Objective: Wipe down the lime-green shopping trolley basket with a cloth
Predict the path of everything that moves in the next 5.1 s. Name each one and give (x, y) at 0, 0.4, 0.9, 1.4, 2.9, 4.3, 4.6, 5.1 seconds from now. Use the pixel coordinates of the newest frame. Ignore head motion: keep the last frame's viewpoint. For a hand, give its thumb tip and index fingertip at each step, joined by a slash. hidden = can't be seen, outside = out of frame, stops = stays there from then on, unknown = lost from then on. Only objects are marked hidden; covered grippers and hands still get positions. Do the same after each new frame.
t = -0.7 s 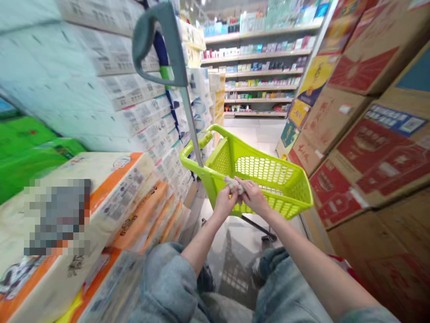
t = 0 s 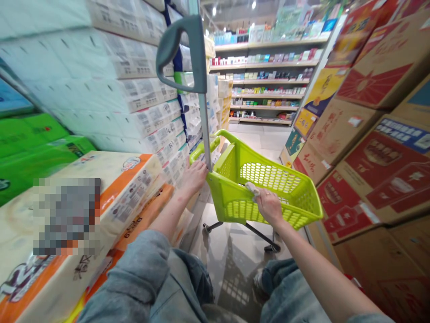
lime-green shopping trolley: (252, 187) (254, 185) (255, 184) (255, 180) (256, 182) (256, 177) (256, 176) (258, 173)
pale patterned cloth: (253, 189) (240, 182) (234, 182) (248, 187) (260, 158) (264, 164) (267, 182) (263, 191)
left hand: (207, 170)/(208, 171) (215, 173)/(211, 174) (220, 177)/(218, 180) (226, 175)/(220, 184) (227, 173)/(228, 188) (243, 174)/(242, 188) (243, 174)/(242, 188) (246, 175)/(245, 189)
right hand: (256, 195)/(255, 189) (243, 189)/(243, 178) (240, 186)/(234, 181) (251, 188)/(244, 181) (269, 153)/(280, 128) (269, 173)/(268, 170) (275, 191)/(272, 183) (264, 196)/(259, 183)

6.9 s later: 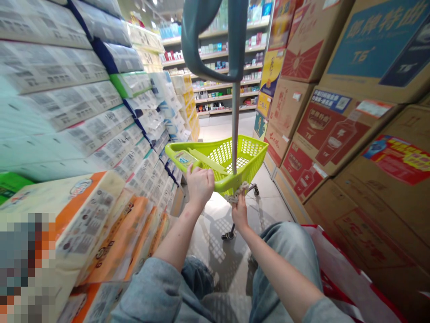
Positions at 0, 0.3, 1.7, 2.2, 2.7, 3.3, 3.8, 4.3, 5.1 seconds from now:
lime-green shopping trolley: (220, 162) (219, 162) (216, 162) (213, 160) (213, 163) (211, 169) stops
pale patterned cloth: (239, 192) (237, 190) hidden (241, 181) (227, 179) (235, 178) (221, 187) (218, 175) (233, 174)
left hand: (210, 171)/(214, 184) (210, 170)/(214, 183) (217, 173)/(215, 187) (219, 169)/(219, 179) (207, 166)/(211, 154) (196, 162)/(199, 157) (196, 163)/(199, 158) (202, 166)/(202, 159) (194, 162)/(196, 166)

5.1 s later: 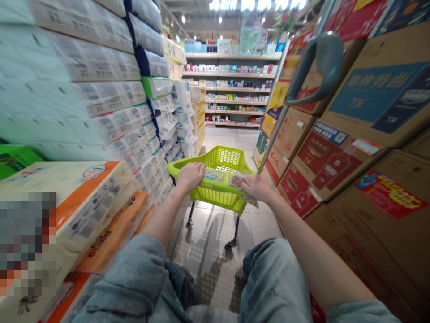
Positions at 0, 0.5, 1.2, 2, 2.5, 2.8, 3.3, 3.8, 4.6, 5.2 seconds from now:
pale patterned cloth: (239, 183) (237, 188) (237, 175) (225, 170) (228, 173) (227, 183) (236, 180) (241, 170) (227, 176) (227, 172)
left hand: (206, 165)/(205, 170) (206, 168)/(204, 174) (206, 172)/(201, 180) (209, 174)/(202, 183) (198, 175)/(193, 182) (197, 175)/(194, 183) (205, 177)/(200, 185) (218, 180)/(214, 178) (220, 189)/(212, 176) (225, 188)/(214, 183)
right hand: (236, 180)/(242, 188) (234, 188)/(238, 179) (234, 176)/(242, 182) (221, 170)/(227, 177) (225, 171)/(225, 172) (226, 183)/(224, 171) (237, 190)/(229, 176) (238, 172)/(240, 173) (219, 180)/(217, 169) (220, 176)/(219, 169)

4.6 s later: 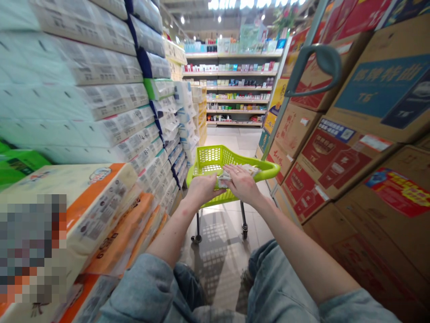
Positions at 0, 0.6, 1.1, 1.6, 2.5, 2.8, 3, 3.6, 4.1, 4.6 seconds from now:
pale patterned cloth: (232, 176) (231, 172) (248, 167) (234, 171) (233, 171) (236, 174) (235, 177) (251, 174) (236, 173) (239, 174)
left hand: (225, 190)/(216, 176) (230, 188)/(219, 183) (234, 190)/(223, 186) (232, 190)/(220, 185) (230, 191)/(218, 184) stops
right hand: (224, 180)/(221, 169) (225, 176)/(223, 169) (247, 166)/(248, 167) (231, 171)/(236, 173) (227, 172)/(229, 168) (229, 179)/(229, 169) (229, 184)/(228, 170) (250, 179)/(251, 168) (231, 181)/(230, 164) (242, 174)/(235, 166)

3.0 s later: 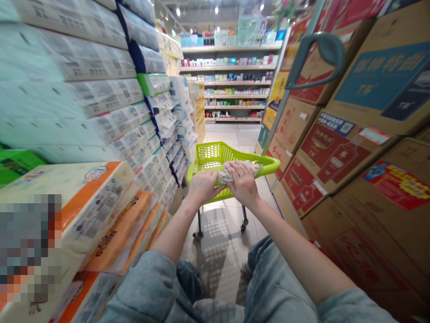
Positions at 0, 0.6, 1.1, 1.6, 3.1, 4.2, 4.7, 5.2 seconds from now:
pale patterned cloth: (232, 173) (248, 170) (233, 170) (236, 170) (254, 164) (265, 173) (242, 170) (236, 170)
left hand: (227, 185)/(215, 181) (227, 186)/(216, 180) (223, 185)/(213, 179) (225, 185)/(215, 180) (209, 173)/(206, 182) (216, 177)/(210, 187) (217, 176)/(212, 185) (219, 168)/(220, 166)
right hand: (226, 181)/(225, 166) (247, 175)/(249, 163) (228, 178)/(227, 161) (239, 170)/(232, 163) (256, 160)/(259, 164) (268, 161)/(261, 163) (237, 174)/(230, 167) (228, 165)/(232, 174)

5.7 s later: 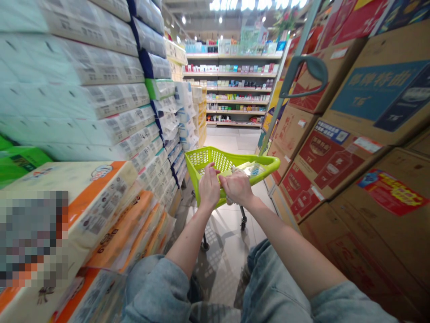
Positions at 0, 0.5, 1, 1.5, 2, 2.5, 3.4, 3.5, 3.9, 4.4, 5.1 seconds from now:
lime-green shopping trolley: (220, 176) (220, 176) (219, 175) (219, 176) (219, 177) (215, 178) (215, 181) (215, 181) (215, 182) (215, 186) (218, 187)
pale patterned cloth: (232, 183) (231, 181) (227, 196) (236, 194) (249, 188) (255, 179) (257, 182) (256, 179) (233, 184) (238, 187) (246, 174)
left hand: (210, 168)/(215, 165) (207, 167)/(216, 170) (208, 170)/(219, 174) (215, 174)/(224, 178) (226, 180)/(231, 184) (224, 181)/(227, 186) (227, 190)/(228, 188) (224, 191)/(224, 188) (230, 194)/(226, 193) (235, 199)/(228, 199) (233, 200)/(229, 200)
right hand: (218, 178)/(224, 186) (223, 180)/(225, 188) (216, 178)/(222, 189) (233, 177)/(230, 190) (244, 177)/(250, 194) (263, 164)/(259, 181) (261, 176)/(256, 174) (257, 177)/(252, 171) (233, 185)/(231, 185) (239, 192)/(235, 183) (240, 174)/(240, 173)

